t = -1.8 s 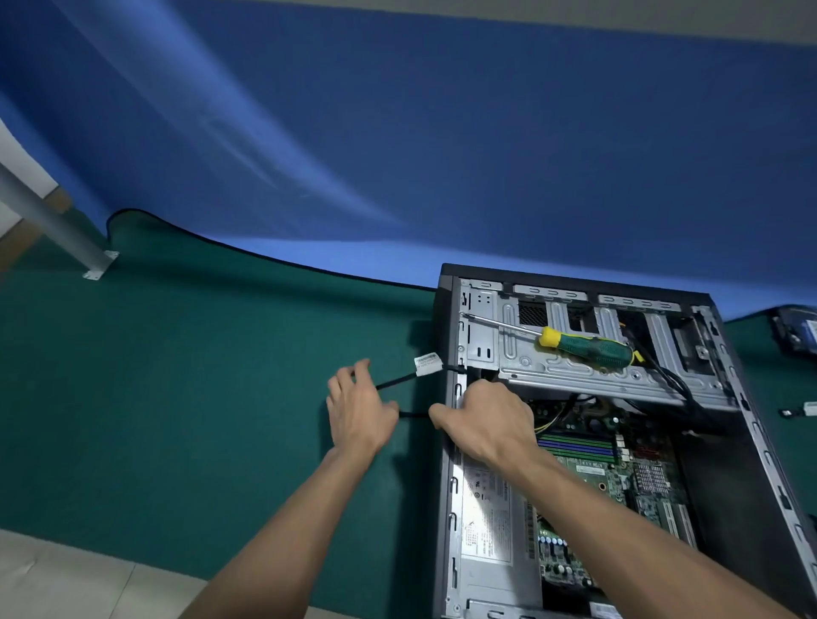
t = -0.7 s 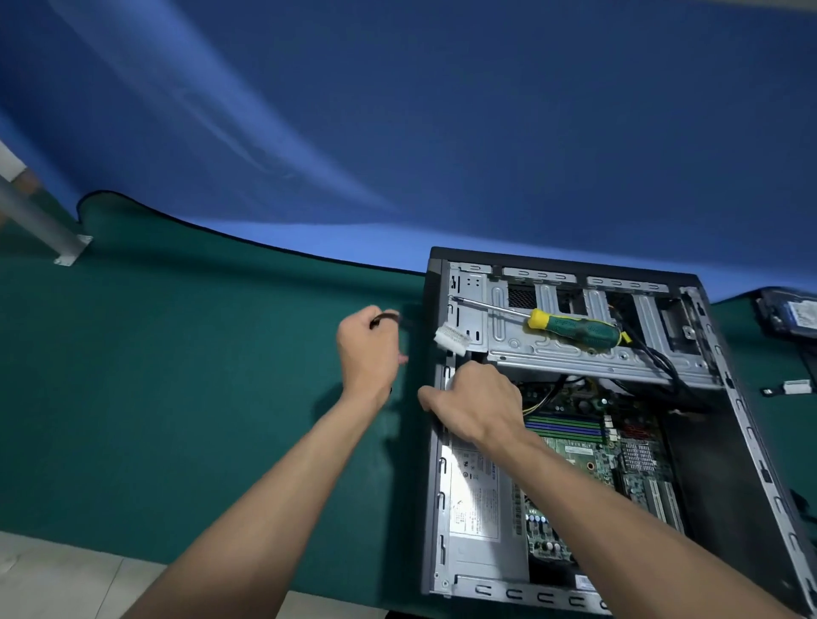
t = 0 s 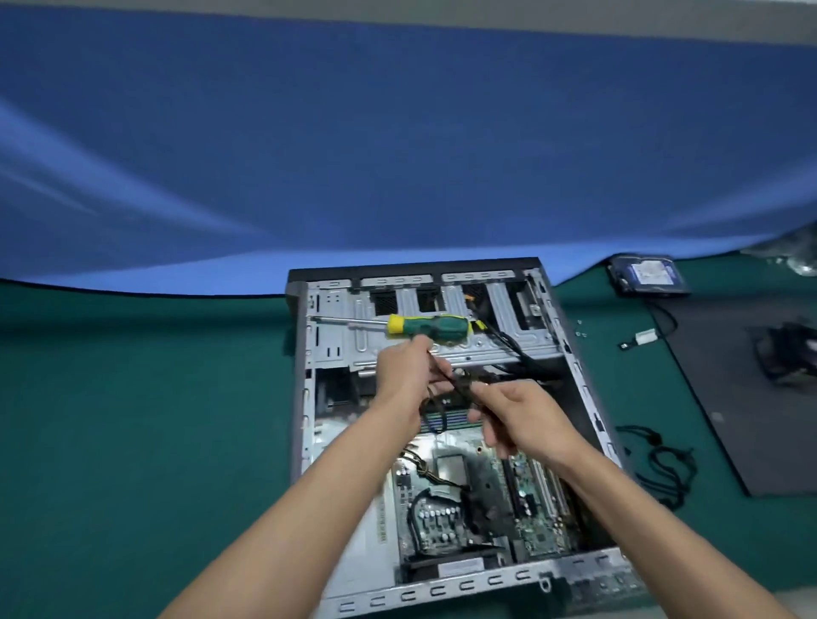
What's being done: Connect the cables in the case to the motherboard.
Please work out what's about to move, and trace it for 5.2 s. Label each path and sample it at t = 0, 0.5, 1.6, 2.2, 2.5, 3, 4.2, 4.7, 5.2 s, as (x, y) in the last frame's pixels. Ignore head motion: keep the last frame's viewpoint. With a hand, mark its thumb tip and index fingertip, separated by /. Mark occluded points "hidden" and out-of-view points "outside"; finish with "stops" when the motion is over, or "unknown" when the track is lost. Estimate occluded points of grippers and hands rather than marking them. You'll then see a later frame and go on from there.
black cable with white label: (440, 370) (429, 368) (435, 370) (413, 335) (414, 336) (415, 333) (411, 332) stops
left hand: (426, 345)/(439, 354) (486, 393)/(433, 391) (514, 405)/(520, 401) (519, 375)/(516, 389) (525, 376)/(523, 385) (528, 382)/(518, 387) (518, 385)/(521, 393) (512, 382)/(519, 396) (519, 378)/(520, 385)
right hand: (469, 380)/(470, 421) (501, 408)/(513, 415) (541, 409)/(527, 416) (593, 355)/(587, 385) (594, 355)/(594, 390) stops

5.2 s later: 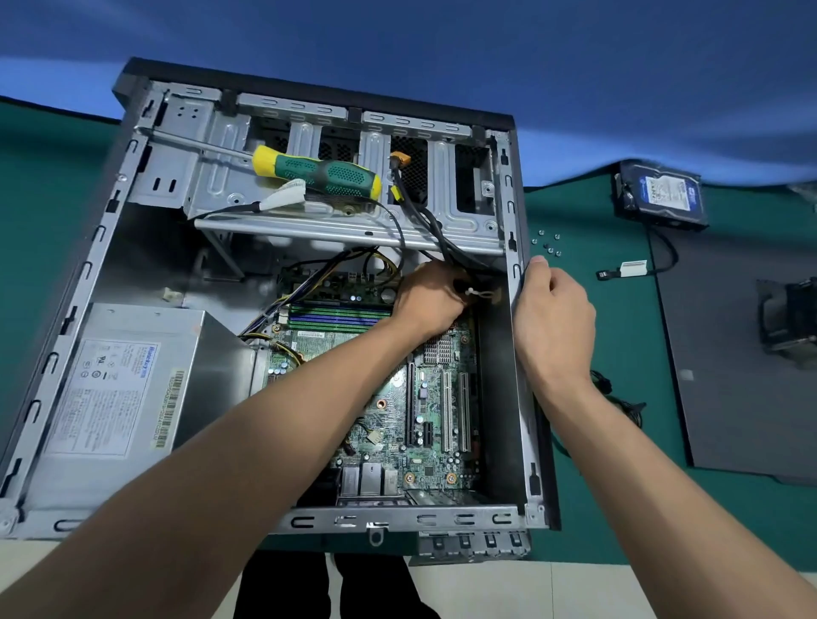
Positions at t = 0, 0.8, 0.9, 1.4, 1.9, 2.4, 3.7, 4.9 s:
black cable with yellow connector: (426, 225) (426, 225) (426, 225) (426, 225) (426, 225) (426, 225) (420, 231) (485, 289)
black cable with orange connector: (419, 207) (419, 207) (419, 207) (419, 207) (419, 207) (419, 207) (416, 206) (495, 294)
left hand: (456, 287)/(457, 296) (450, 292)/(453, 303) (447, 289)/(448, 301) (461, 293)/(452, 312) (454, 292)/(450, 301) (460, 291)/(454, 309) (465, 283)/(465, 298) (464, 256)/(456, 267)
right hand: (545, 257)/(535, 305) (545, 256)/(536, 303) (545, 257)/(536, 304) (544, 256)/(535, 303) (543, 258)/(534, 304) (545, 257)/(534, 303) (542, 255)/(534, 267) (538, 254)/(529, 267)

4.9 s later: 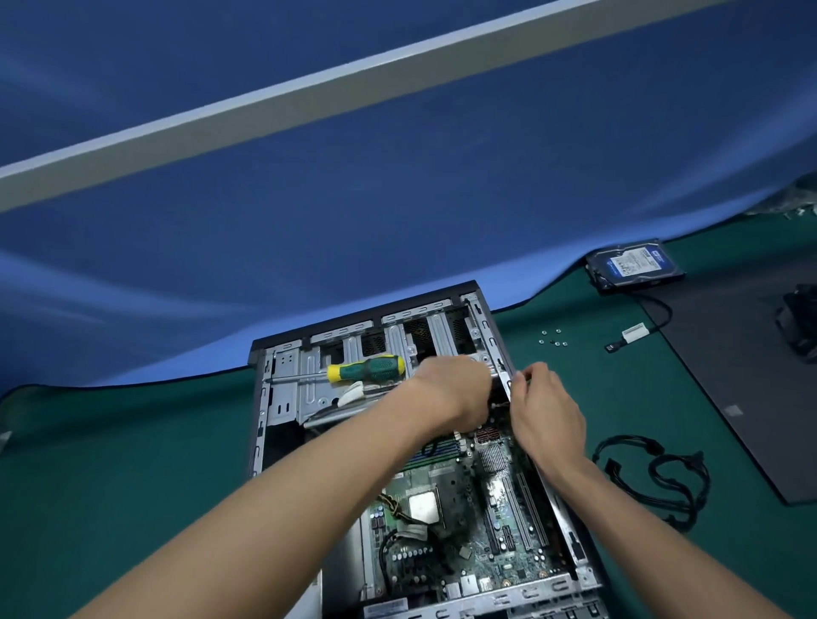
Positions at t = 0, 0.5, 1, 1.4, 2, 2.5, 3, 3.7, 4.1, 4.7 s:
black cable with yellow connector: (492, 406) (470, 432) (444, 435) (446, 426) (467, 441) (478, 453) (488, 429) (485, 410) (492, 399) (485, 406)
black cable with orange connector: (485, 415) (447, 469) (408, 463) (412, 469) (447, 466) stops
left hand: (464, 392)/(458, 403) (480, 429)/(488, 432) (458, 426)/(451, 428) (432, 414)/(449, 448) (463, 448)/(468, 447) (471, 466)/(468, 463) (488, 436)/(492, 429) (508, 432)/(500, 452) (494, 405)/(505, 420) (476, 433)/(488, 422)
right hand: (519, 369)/(521, 377) (460, 419)/(480, 443) (440, 430)/(481, 451) (460, 433)/(455, 455) (474, 454)/(461, 452) (525, 388)/(534, 382) (525, 377)/(530, 405) stops

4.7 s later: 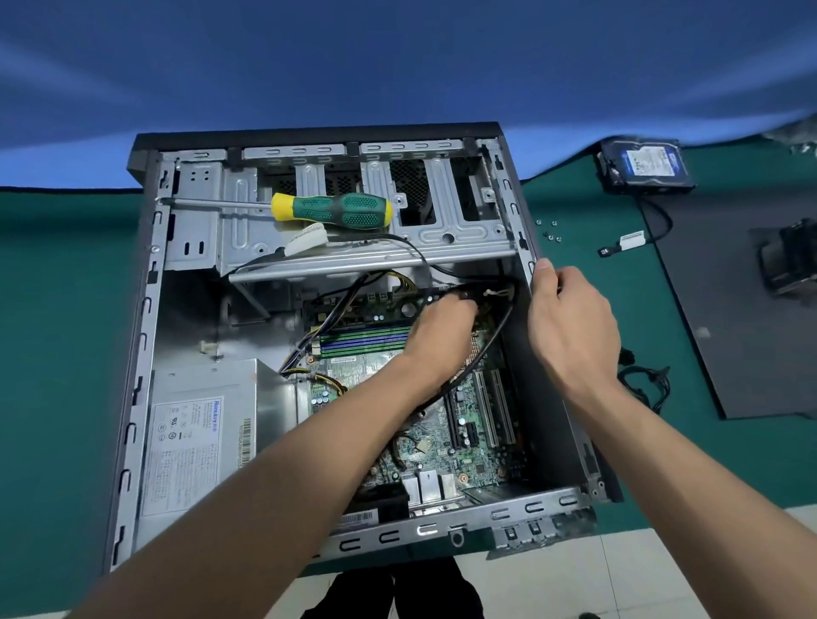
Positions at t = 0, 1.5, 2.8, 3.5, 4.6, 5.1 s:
black cable with yellow connector: (475, 292) (484, 284) (482, 286) (483, 288) (481, 294) (455, 297)
left hand: (454, 323)/(467, 312) (483, 299)/(482, 310) (486, 312)/(485, 317) (482, 314)/(484, 325) (483, 322)/(486, 326) (453, 354)/(453, 387)
right hand: (549, 258)/(538, 294) (547, 258)/(540, 296) (546, 257)/(539, 297) (546, 259)/(539, 298) (546, 258)/(541, 293) (549, 256)/(544, 267)

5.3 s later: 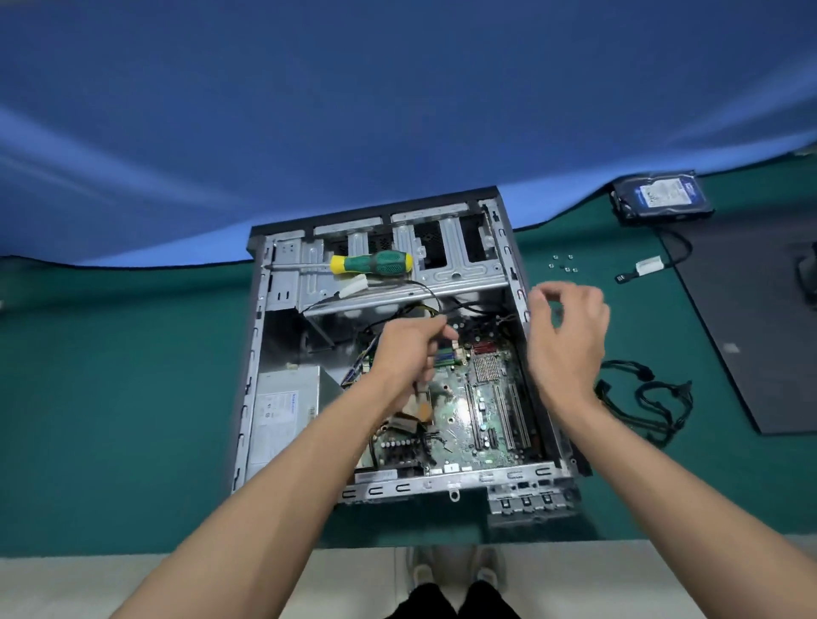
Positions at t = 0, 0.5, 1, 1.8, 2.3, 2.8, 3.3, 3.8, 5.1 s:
black cable with orange connector: (434, 355) (462, 366) (478, 361) (515, 371) (521, 378) (527, 383) (529, 383) (528, 379) (533, 376)
left hand: (437, 317)/(451, 337) (450, 310)/(472, 314) (492, 377)/(494, 383) (523, 428)/(509, 425) (525, 432)/(505, 427) (534, 436)/(510, 429) (530, 434)/(505, 426) (537, 429)/(516, 426) (535, 434)/(509, 436)
right hand: (534, 291)/(526, 292) (468, 400)/(477, 391) (486, 387)/(493, 384) (566, 326)/(553, 347) (566, 330)/(551, 361) (567, 330)/(551, 363) (566, 330)/(551, 364) (566, 330)/(549, 365) (570, 339)/(556, 368)

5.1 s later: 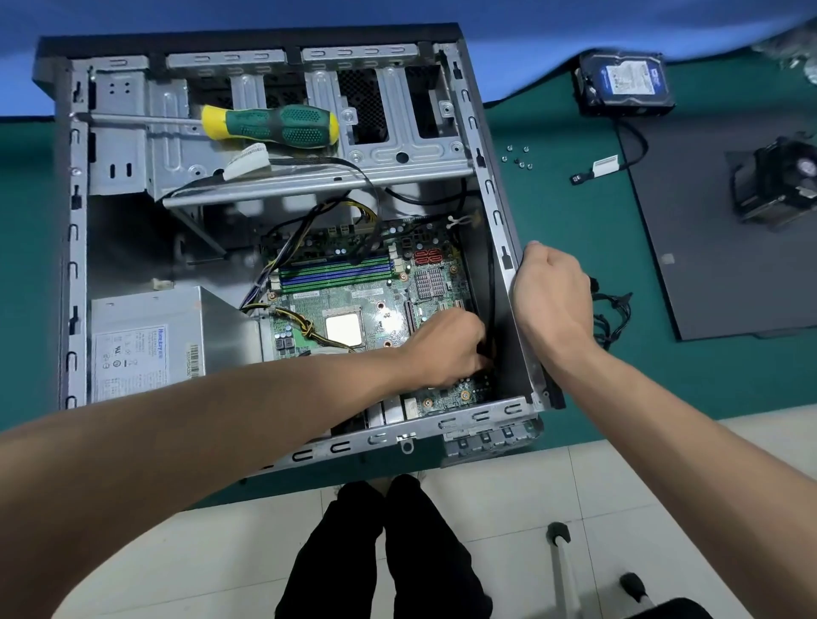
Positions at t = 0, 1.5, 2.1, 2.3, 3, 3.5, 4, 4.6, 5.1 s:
black cable with orange connector: (492, 294) (494, 295) (485, 292) (486, 291) (486, 290) (482, 292) (466, 265) hidden hidden
left hand: (485, 356)/(458, 361) (485, 369)/(465, 365) (482, 358)/(472, 357) (480, 361)/(468, 362) (487, 362)/(475, 353) (458, 349)/(456, 354) (370, 374)/(378, 370) (392, 379)/(391, 361) (397, 363)/(396, 366)
right hand: (543, 249)/(526, 285) (543, 251)/(525, 284) (544, 251)/(524, 285) (543, 252)/(526, 286) (543, 254)/(525, 287) (540, 234)/(517, 273) (466, 274)/(482, 236) (463, 289)/(475, 248) (464, 283)/(474, 244)

